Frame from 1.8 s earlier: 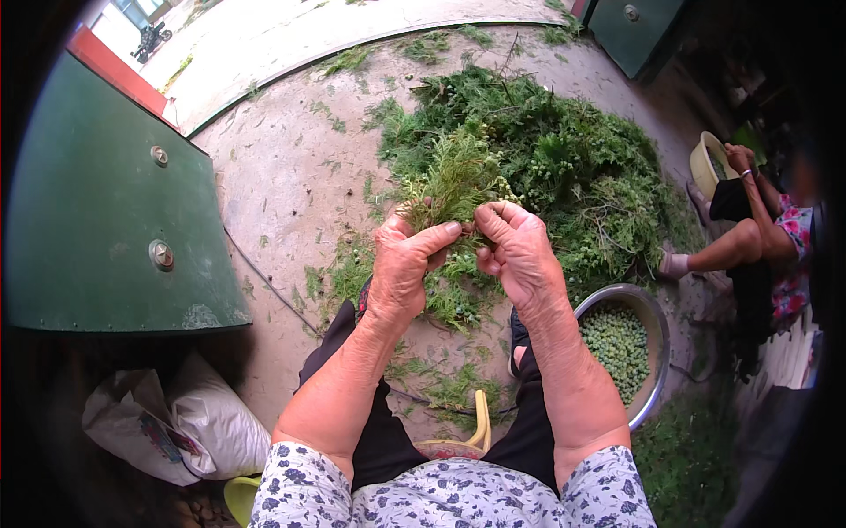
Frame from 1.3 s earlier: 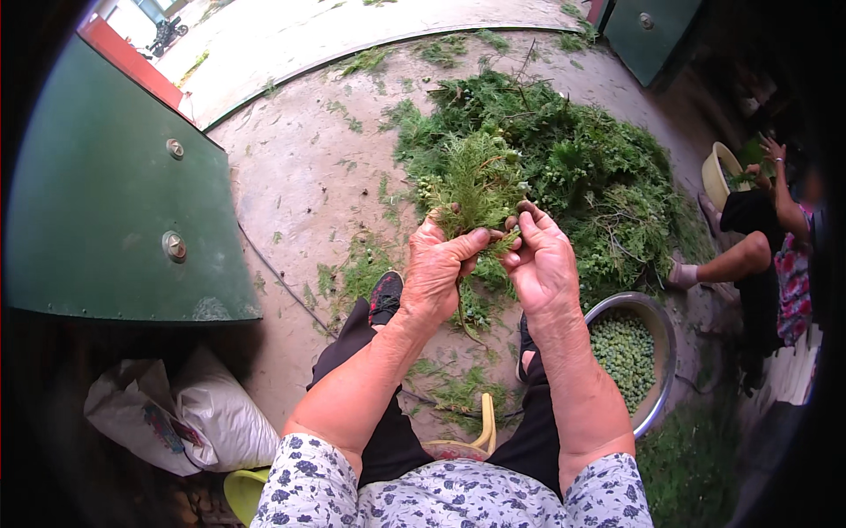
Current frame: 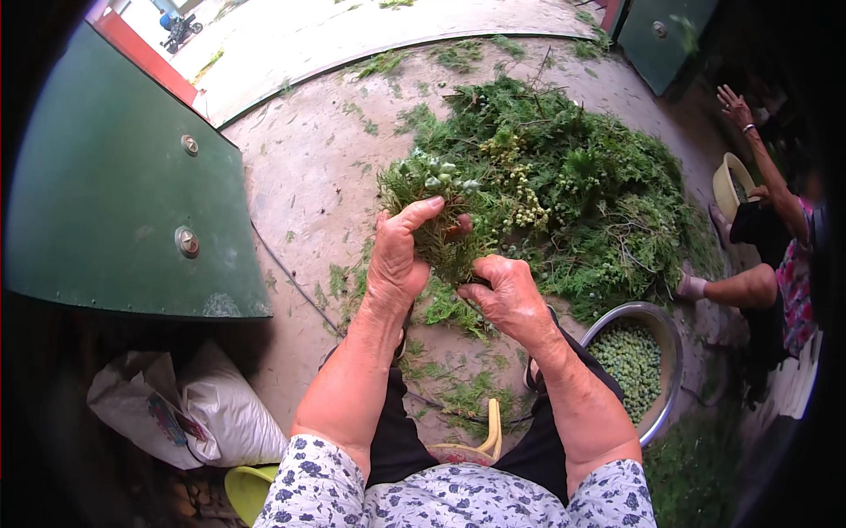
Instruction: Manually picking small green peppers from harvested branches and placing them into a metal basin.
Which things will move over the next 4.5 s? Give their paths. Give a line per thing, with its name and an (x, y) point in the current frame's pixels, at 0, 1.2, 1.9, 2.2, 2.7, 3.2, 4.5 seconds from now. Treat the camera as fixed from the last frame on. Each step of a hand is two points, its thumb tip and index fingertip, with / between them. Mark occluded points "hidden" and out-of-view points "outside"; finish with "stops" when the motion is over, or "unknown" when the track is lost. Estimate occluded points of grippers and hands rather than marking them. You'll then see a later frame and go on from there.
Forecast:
green conifer sprig with long stem: (434, 218) (468, 215) (481, 224) (484, 232) (487, 239) (488, 241) (495, 244)
left hand: (436, 199)/(446, 196) (480, 222)/(479, 220) (492, 235)/(491, 235) (506, 256)/(500, 250) (493, 245)/(494, 246) (493, 244)/(494, 239) (504, 248)/(504, 237)
right hand: (467, 290)/(476, 279) (545, 200)/(539, 199) (557, 195)/(547, 193) (523, 215)/(515, 215) (546, 212)/(536, 205) (568, 198)/(553, 210) (536, 215)/(531, 222)

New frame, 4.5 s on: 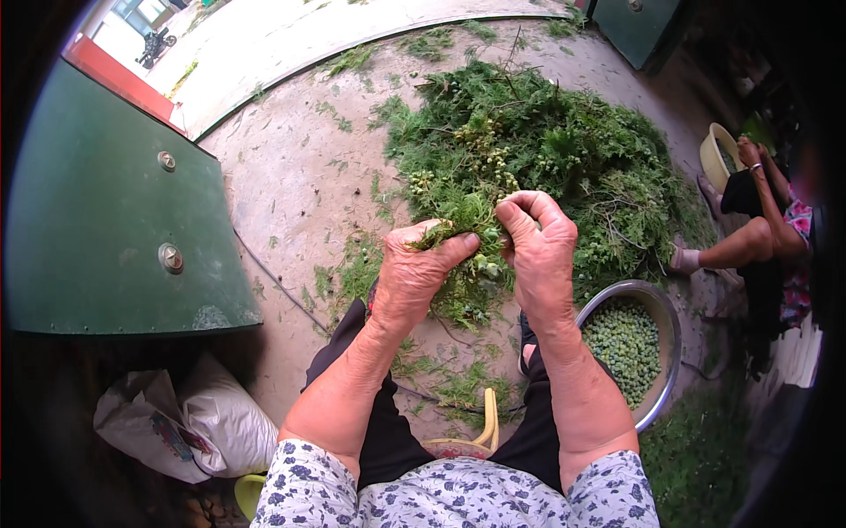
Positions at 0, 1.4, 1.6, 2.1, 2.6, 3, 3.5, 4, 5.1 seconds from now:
green conifer sprig with long stem: (463, 235) (447, 234) (448, 231) (445, 228) (447, 235) (450, 237) (447, 291) (456, 385) (479, 421)
left hand: (472, 239)/(473, 227) (450, 230)/(445, 220) (458, 235)/(452, 225) (454, 230)/(449, 222) (459, 233)/(457, 223) (469, 245)/(470, 227) (448, 298)/(448, 279) (456, 380)/(461, 369) (485, 411)/(485, 409)
right hand: (504, 201)/(501, 209) (492, 217)/(479, 215) (484, 225)/(482, 219) (488, 227)/(477, 220) (484, 235)/(481, 226) (484, 242)/(489, 225) (633, 287)/(637, 274) (677, 380)/(683, 366) (537, 399)/(522, 400)

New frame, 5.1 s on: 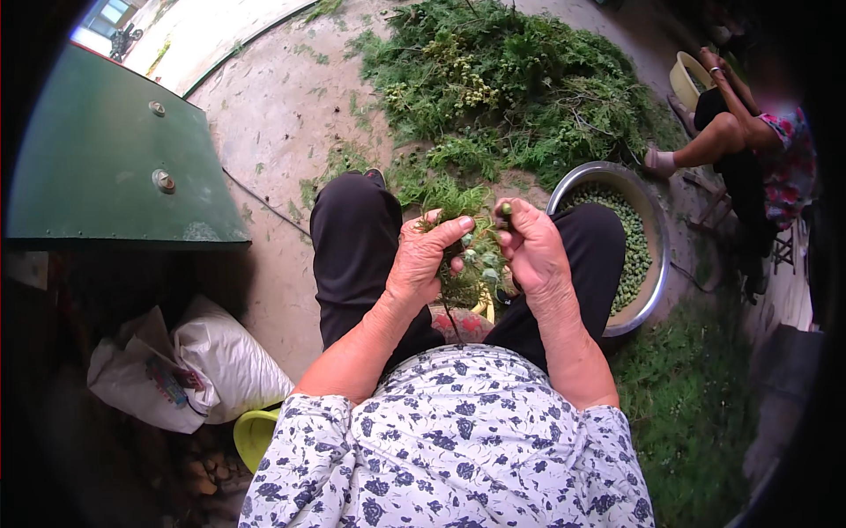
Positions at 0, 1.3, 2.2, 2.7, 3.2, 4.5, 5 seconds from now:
green conifer sprig with long stem: (463, 235) (449, 229) (442, 226) (445, 232) (450, 233) (432, 222) (402, 211)
left hand: (466, 221)/(466, 221) (455, 225)/(450, 216) (453, 223)/(442, 210) (452, 223)/(448, 219) (472, 236)/(471, 230) (442, 217)/(448, 212) (364, 182)/(384, 191)
right hand: (516, 201)/(501, 208) (479, 229)/(473, 219) (459, 242)/(465, 224) (491, 218)/(484, 215) (475, 231)/(473, 224) (540, 193)/(527, 198) (662, 244)/(665, 234)

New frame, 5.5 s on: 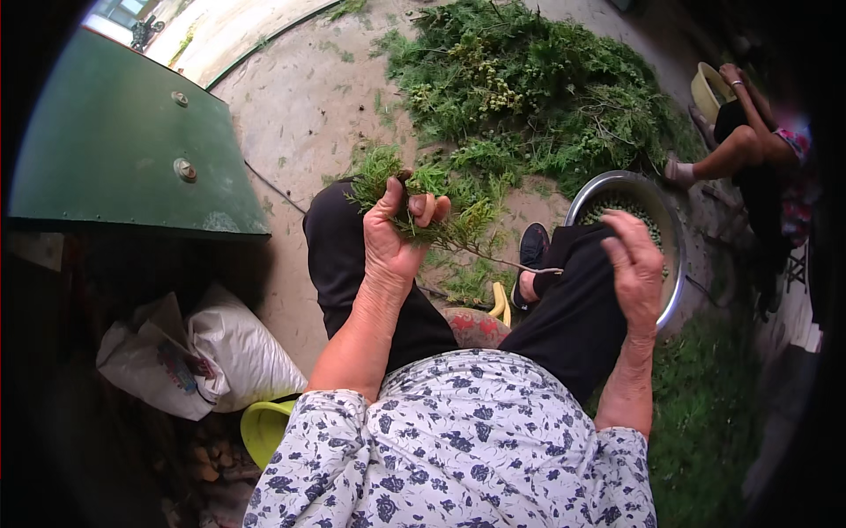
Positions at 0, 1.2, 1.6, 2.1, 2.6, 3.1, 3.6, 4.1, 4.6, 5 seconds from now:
green conifer sprig with long stem: (423, 205) (419, 163) (466, 191) outside hidden hidden hidden hidden hidden hidden
small green conifer sprig with cones: (484, 158) (484, 158) (484, 158) (484, 158) (484, 158) (480, 157) (463, 108) (455, 147) (474, 212) (478, 232)
left hand: (386, 177)/(410, 183) (449, 191)/(427, 162) (365, 117)/(352, 110) (353, 89)/(347, 87) (329, 84)/(330, 81) (356, 75)/(361, 73) (410, 104)/(403, 104) (464, 145)/(461, 140) (486, 235)/(483, 222) (482, 239)/(481, 233)
right hand: (613, 242)/(614, 220) (503, 256)/(508, 248) (506, 254)/(512, 249) outside (518, 156)/(516, 157) (499, 161)/(502, 164) (490, 136)/(490, 141) (470, 209)/(463, 207) (485, 227)/(490, 221) (491, 238)/(492, 230)

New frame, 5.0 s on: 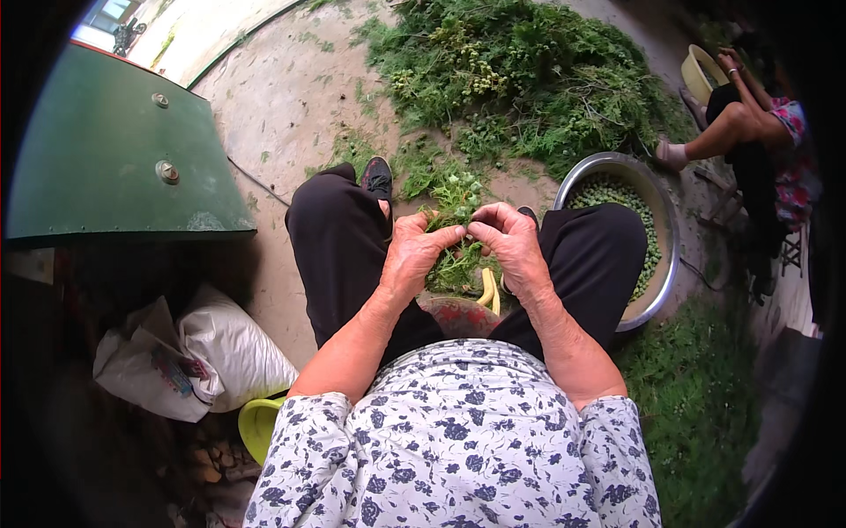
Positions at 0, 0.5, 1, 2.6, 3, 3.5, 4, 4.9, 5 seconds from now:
right hand: (472, 226)/(473, 218) (479, 222)/(474, 214) (467, 224)/(474, 208) (477, 218)/(478, 207) (480, 217)/(480, 210) (478, 214)/(478, 208) (489, 207)/(484, 204) (479, 220)/(478, 212) (485, 217)/(485, 208)

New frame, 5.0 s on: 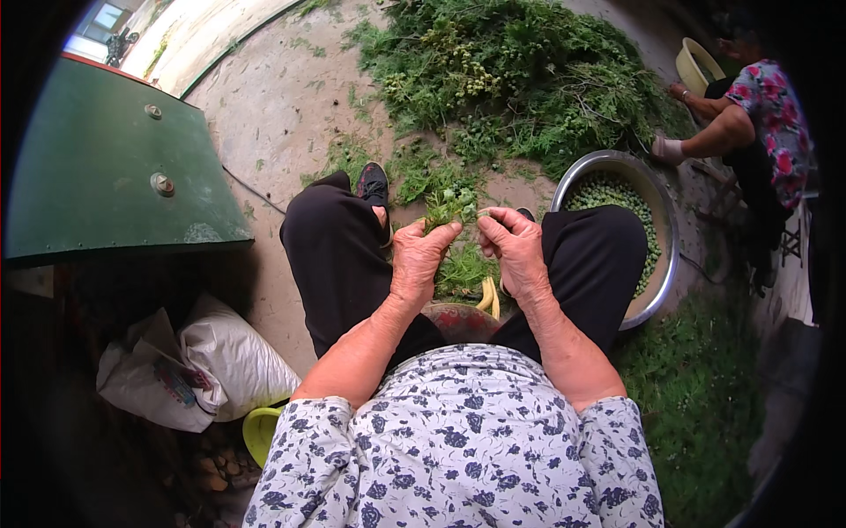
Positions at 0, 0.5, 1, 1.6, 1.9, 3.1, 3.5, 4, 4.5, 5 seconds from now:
left hand: (456, 226)/(456, 222) (467, 232)/(469, 228) (463, 231)/(464, 225) (468, 239)/(469, 231) (465, 237)/(464, 233) (461, 229)/(458, 222) (469, 228)/(468, 224) (472, 244)/(466, 242) stops
right hand: (482, 224)/(481, 214) (480, 219)/(482, 210) (493, 213)/(495, 205) (488, 213)/(486, 214) (521, 197)/(522, 193) (662, 208)/(665, 193) (676, 221)/(678, 208) (471, 233)/(472, 216) (514, 214)/(507, 207) (485, 229)/(479, 231)

